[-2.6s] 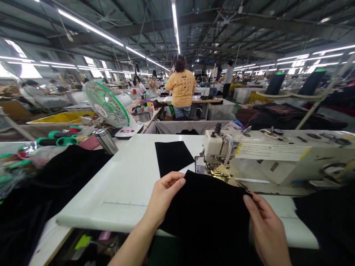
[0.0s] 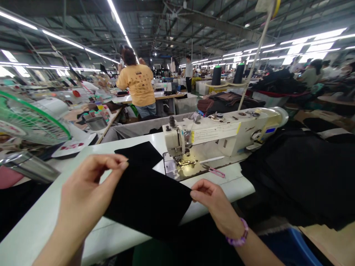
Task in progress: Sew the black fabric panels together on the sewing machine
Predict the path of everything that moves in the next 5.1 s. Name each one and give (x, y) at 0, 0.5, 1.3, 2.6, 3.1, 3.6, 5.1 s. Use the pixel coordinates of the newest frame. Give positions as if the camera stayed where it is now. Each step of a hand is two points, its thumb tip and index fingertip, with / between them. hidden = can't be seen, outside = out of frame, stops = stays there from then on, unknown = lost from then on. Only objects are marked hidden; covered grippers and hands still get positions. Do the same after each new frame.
black fabric panel: (149, 201) (160, 215) (160, 201) (151, 157) (144, 153) (142, 158) (142, 158)
black fabric panel: hidden hidden hidden hidden hidden (205, 232) (168, 210)
left hand: (130, 164)/(119, 170) (172, 173)/(172, 173) (174, 163)/(173, 161) (174, 168)/(178, 169) (164, 163)/(161, 155) (198, 243)/(197, 198) (144, 195)/(141, 204)
right hand: (190, 195)/(192, 194) (196, 227)/(190, 229) (197, 213)/(186, 213) unknown

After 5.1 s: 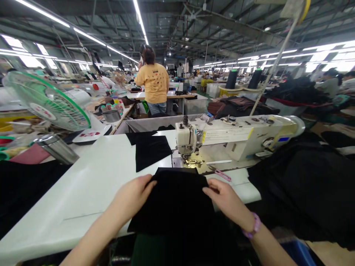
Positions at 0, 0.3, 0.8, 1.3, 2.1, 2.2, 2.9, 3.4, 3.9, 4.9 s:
black fabric panel: (175, 201) (175, 195) (182, 197) (182, 199) (178, 205) (178, 205) (165, 210) (167, 196) (166, 192) (163, 156)
left hand: (154, 184)/(151, 193) (159, 175)/(160, 175) (157, 177)/(157, 172) (150, 174)/(149, 174) (153, 179)/(142, 178) (153, 180)/(142, 180) (180, 167)/(180, 168) (182, 161)/(181, 158) (186, 178)/(186, 177) (181, 167)/(186, 169)
right hand: (204, 188)/(205, 194) (195, 173)/(196, 174) (205, 178)/(206, 171) (210, 177)/(211, 174) (208, 172)/(209, 173) (207, 172)/(210, 174) (197, 220)/(193, 220) (201, 207)/(194, 209) (202, 210)/(192, 209) (188, 169)/(185, 169)

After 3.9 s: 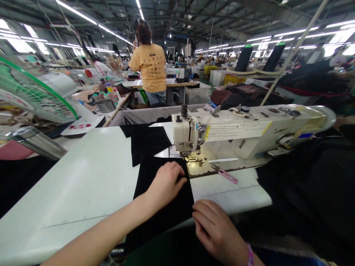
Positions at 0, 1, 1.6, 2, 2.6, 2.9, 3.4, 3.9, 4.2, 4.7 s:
black fabric panel: (149, 143) (149, 143) (146, 127) (125, 147) (66, 200) (73, 264) (84, 265) (74, 241) (75, 258) (90, 245)
black fabric panel: (161, 196) (158, 152) (160, 155) (150, 159) (120, 170) (96, 190) (96, 190) (96, 190) (108, 194) (131, 184)
left hand: (184, 181)/(184, 179) (179, 167)/(184, 168) (162, 134)/(162, 134) unknown
right hand: (202, 222)/(190, 220) (187, 169)/(184, 168) (192, 182)/(187, 176) (192, 182)/(188, 177) (175, 192)/(171, 190) (131, 204)/(127, 203) (77, 215)/(84, 211) (99, 171)/(109, 172) (114, 161)/(119, 169) (117, 156)/(122, 152)

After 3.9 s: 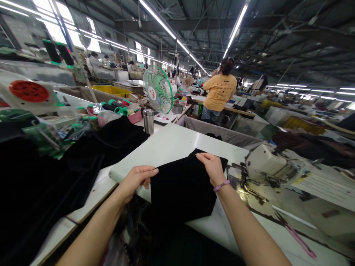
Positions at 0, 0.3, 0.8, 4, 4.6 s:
black fabric panel: (179, 191) (171, 201) (169, 199) hidden hidden
black fabric panel: (214, 163) (204, 174) (205, 176) hidden hidden
metal bobbin case: hidden hidden hidden outside (277, 261)
left hand: (160, 173)/(153, 180) (159, 171)/(157, 173) (184, 165)/(181, 161) (243, 265)/outside (265, 255)/(269, 254)
right hand: (196, 155)/(194, 158) (199, 153)/(196, 160) (192, 149)/(193, 147) (279, 228)/(288, 250) outside/(284, 260)

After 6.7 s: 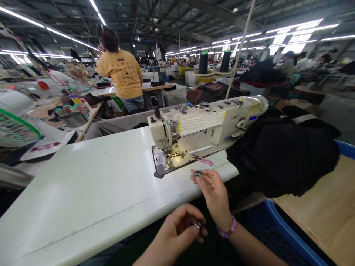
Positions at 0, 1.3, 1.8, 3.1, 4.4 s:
metal bobbin case: (197, 225) (168, 195) (166, 188) (169, 186) hidden
small bobbin with black thread: (198, 174) (189, 189) (188, 185) (180, 178) hidden
left hand: (201, 222)/(202, 217) (188, 193)/(188, 186) (186, 183)/(186, 185) (178, 185)/(180, 178) (211, 101)/(207, 98)
right hand: (198, 178)/(198, 175) (191, 188)/(190, 190) (185, 190)/(188, 192) (188, 181)/(184, 186) (234, 117)/(231, 114)

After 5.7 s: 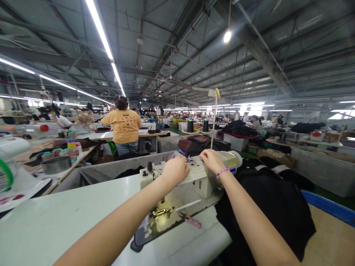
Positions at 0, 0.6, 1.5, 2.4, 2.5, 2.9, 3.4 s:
right hand: (197, 156)/(199, 154) (191, 158)/(192, 153) (190, 159)/(191, 153) (188, 157)/(188, 154) (189, 157)/(189, 154) (210, 141)/(212, 139) (206, 151)/(204, 155)

